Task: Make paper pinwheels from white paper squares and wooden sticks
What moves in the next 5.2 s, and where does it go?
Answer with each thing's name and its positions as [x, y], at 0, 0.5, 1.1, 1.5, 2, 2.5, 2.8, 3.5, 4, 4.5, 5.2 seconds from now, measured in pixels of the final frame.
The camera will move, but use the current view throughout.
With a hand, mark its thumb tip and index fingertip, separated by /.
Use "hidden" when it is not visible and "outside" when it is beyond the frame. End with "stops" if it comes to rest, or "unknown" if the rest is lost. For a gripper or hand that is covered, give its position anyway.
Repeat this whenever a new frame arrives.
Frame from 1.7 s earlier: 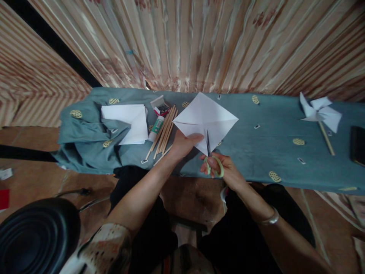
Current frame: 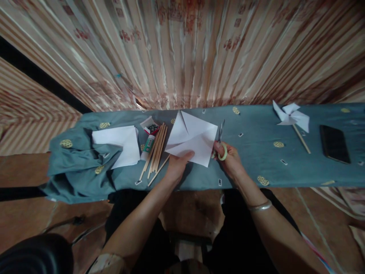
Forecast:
creased white paper square with diagonal slits: [191, 139] [184, 125] [175, 123] [181, 126] [182, 127] [182, 127] [182, 127] [181, 127] [181, 127] [183, 128] [188, 132]
scissors with light green handles: [220, 142] [211, 169] [201, 162] stops
left hand: [195, 151]/[188, 143] [189, 141]/[181, 132] [180, 138]/[176, 131] [186, 141]/[181, 134] [187, 142]/[183, 135] [187, 142]/[182, 134] [187, 142]/[182, 135] [185, 142]/[183, 136] [185, 141]/[182, 136] [187, 143]/[184, 137] [191, 146]/[187, 140]
right hand: [213, 144]/[212, 150] [214, 179]/[198, 175] [200, 173]/[194, 170] [201, 173]/[196, 171] [199, 173]/[196, 171] [200, 173]/[195, 171] [200, 175]/[195, 171] [198, 176]/[195, 172] [197, 178]/[196, 171] [196, 176]/[196, 170] [197, 174]/[197, 169]

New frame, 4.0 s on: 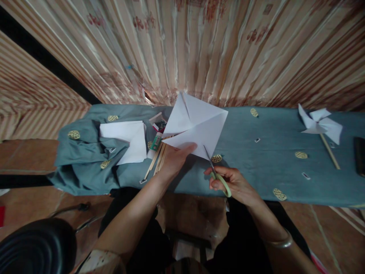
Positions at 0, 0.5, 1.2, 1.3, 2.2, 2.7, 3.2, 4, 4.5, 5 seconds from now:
creased white paper square with diagonal slits: [194, 127] [196, 129] [202, 133] [202, 133] [203, 134] [203, 134] [204, 136] [204, 137] [189, 130] [211, 160]
scissors with light green handles: [213, 168] [214, 168] [215, 168] [215, 168] [216, 168] [216, 168] [217, 169] [216, 169] [227, 179] [254, 154]
left hand: [198, 143]/[195, 137] [200, 146]/[196, 138] [204, 150]/[199, 142] [204, 150]/[199, 142] [205, 153]/[198, 145] [205, 153]/[199, 146] [207, 155]/[200, 149] [206, 156]/[199, 147] [193, 148]/[188, 138] [203, 171]/[203, 159]
right hand: [208, 185]/[205, 176] [207, 183]/[205, 175] [208, 181]/[207, 174] [208, 180]/[207, 174] [208, 181]/[207, 175] [208, 180]/[207, 175] [209, 180]/[212, 180] [207, 181]/[209, 178] [228, 195]/[218, 186] [237, 164]/[238, 155]

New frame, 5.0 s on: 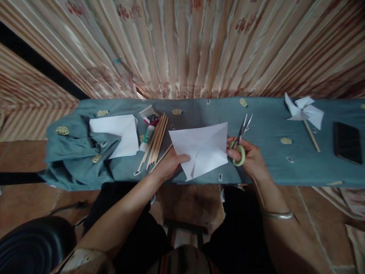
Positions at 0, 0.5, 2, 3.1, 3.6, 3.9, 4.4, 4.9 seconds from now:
creased white paper square with diagonal slits: [200, 148] [203, 142] [188, 123] [186, 122] [188, 124] [188, 124] [191, 127] [193, 131]
scissors with light green handles: [239, 141] [238, 140] [205, 165] stops
left hand: [192, 158]/[193, 148] [188, 142]/[195, 141] [189, 138]/[181, 127] [187, 137]/[179, 125] [189, 139]/[182, 127] [189, 139]/[181, 127] [191, 143]/[185, 130] [194, 145]/[190, 134]
right hand: [224, 150]/[226, 143] [221, 148]/[226, 141] [200, 172]/[197, 173] [198, 176]/[197, 173] [196, 175]/[197, 171] [196, 176]/[198, 170] stops

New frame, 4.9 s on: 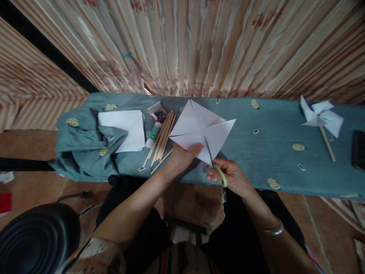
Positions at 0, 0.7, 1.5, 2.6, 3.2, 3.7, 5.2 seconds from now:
creased white paper square with diagonal slits: [201, 130] [203, 131] [218, 145] [214, 147] stops
scissors with light green handles: [213, 164] [213, 163] [264, 155] [262, 145] [260, 147] [262, 151] [262, 151]
left hand: [202, 145]/[198, 133] [202, 146]/[197, 133] [218, 155]/[213, 143] [207, 164]/[211, 156] [207, 163]/[211, 156] [207, 164]/[212, 156] [191, 162]/[194, 154]
right hand: [203, 176]/[206, 172] [203, 173]/[208, 174] [254, 160]/[265, 151] [265, 152]/[274, 150] [262, 154]/[267, 151] [217, 143]/[230, 127] [235, 141]/[241, 132]

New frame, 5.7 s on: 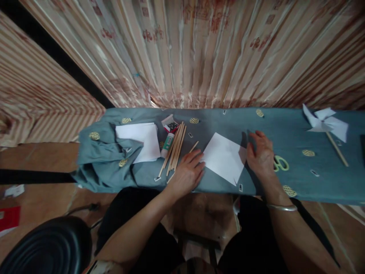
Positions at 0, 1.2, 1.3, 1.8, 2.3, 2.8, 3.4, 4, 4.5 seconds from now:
green and white glue stick: [168, 142] [170, 143] [192, 140] [221, 165] [237, 156] [251, 151] [250, 149] [240, 149] [237, 147]
white glue stick cap: [164, 153] [164, 149] [181, 137] [210, 153] [220, 157] [188, 143] stops
left hand: [205, 171]/[206, 166] [220, 200]/[215, 205] [217, 193]/[213, 198] [211, 156]/[209, 146] [223, 161]/[219, 154] [187, 147]/[190, 138] [229, 185]/[232, 166] unknown
right hand: [248, 144]/[248, 133] [172, 143]/[168, 141] [187, 144]/[184, 138] [222, 163]/[216, 160] [242, 157]/[237, 153] [257, 149]/[252, 151] [242, 151]/[244, 150] [233, 153]/[236, 150] [229, 152]/[234, 149]

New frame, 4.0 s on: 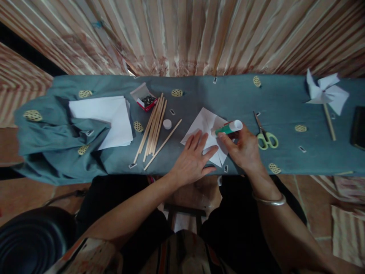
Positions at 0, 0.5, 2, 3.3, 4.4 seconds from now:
green and white glue stick: [227, 129] [224, 126] [220, 131] [224, 131] [222, 128]
right hand: [219, 133]/[223, 129] [215, 132]/[220, 129] [212, 137]/[213, 132] [217, 138]/[218, 133] [213, 134]/[216, 130]

